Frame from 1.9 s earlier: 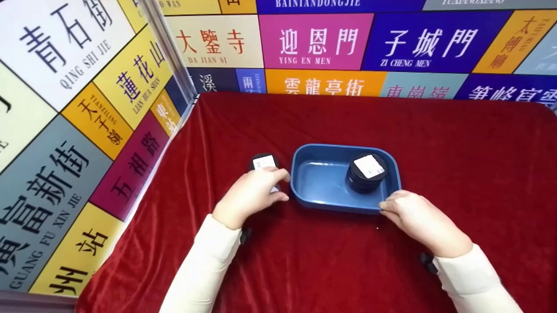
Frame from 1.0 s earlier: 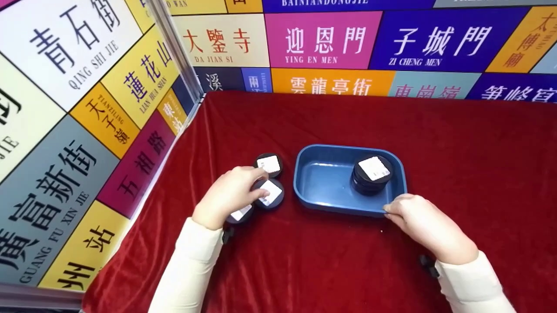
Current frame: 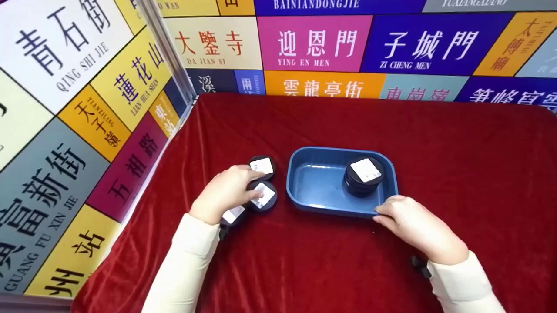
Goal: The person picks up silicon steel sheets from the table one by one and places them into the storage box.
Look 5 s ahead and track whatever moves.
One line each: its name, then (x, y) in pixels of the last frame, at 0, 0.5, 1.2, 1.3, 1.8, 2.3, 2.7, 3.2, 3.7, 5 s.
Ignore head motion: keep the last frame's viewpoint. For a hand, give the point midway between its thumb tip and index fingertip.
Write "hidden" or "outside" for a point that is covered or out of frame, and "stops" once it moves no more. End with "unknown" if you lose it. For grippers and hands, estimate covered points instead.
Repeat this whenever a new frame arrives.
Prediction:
black round steel sheet with white label: (262, 197) (262, 197) (262, 197) (262, 197) (265, 196) (266, 196) (267, 195) (268, 196) (268, 195) (269, 187)
left hand: (270, 181) (277, 189) (279, 195) (279, 195) (278, 196) (280, 196) (282, 196) (282, 195) (282, 194) (282, 185)

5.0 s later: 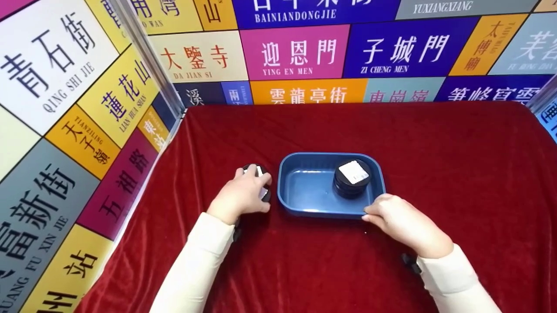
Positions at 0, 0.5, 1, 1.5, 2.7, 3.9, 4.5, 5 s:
black round steel sheet with white label: (259, 194) (260, 191) (262, 186) (267, 182) (284, 172) (301, 165) (306, 164) (313, 169)
left hand: (273, 191) (274, 189) (277, 185) (281, 179) (300, 171) (315, 165) (319, 165) (328, 170)

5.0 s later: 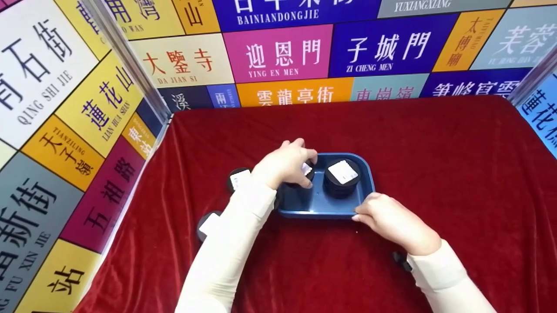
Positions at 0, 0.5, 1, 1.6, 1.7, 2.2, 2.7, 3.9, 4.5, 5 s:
black round steel sheet with white label: (302, 170) (306, 172) (307, 175) (309, 174) (309, 174) (309, 174) (310, 176) (309, 181) stops
left hand: (317, 171) (322, 175) (322, 178) (324, 178) (324, 177) (324, 179) (323, 181) stops

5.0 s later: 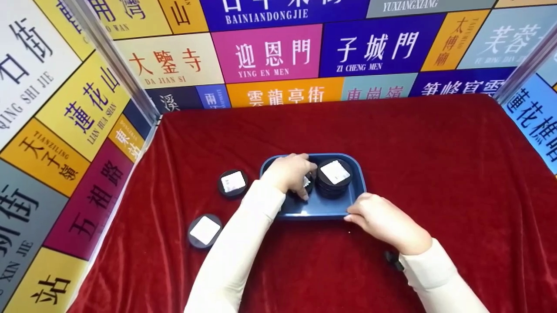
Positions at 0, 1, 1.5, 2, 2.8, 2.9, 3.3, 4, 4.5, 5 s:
left hand: (315, 186) (310, 175) (307, 174) (300, 175) (287, 172) (285, 171) (277, 172) (270, 172) (263, 169) (254, 174)

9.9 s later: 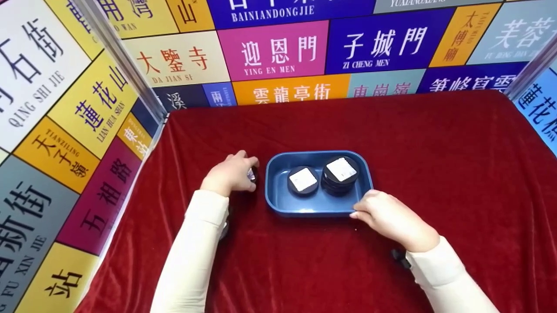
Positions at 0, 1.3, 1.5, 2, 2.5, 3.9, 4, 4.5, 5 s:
black round steel sheet with white label: (245, 175) (254, 170) (254, 168) (257, 167) (262, 166) (277, 169) (279, 169) (285, 169) (291, 170)
left hand: (261, 174) (269, 168) (269, 168) (273, 166) (278, 166) (293, 168) (295, 168) (300, 168) (307, 169)

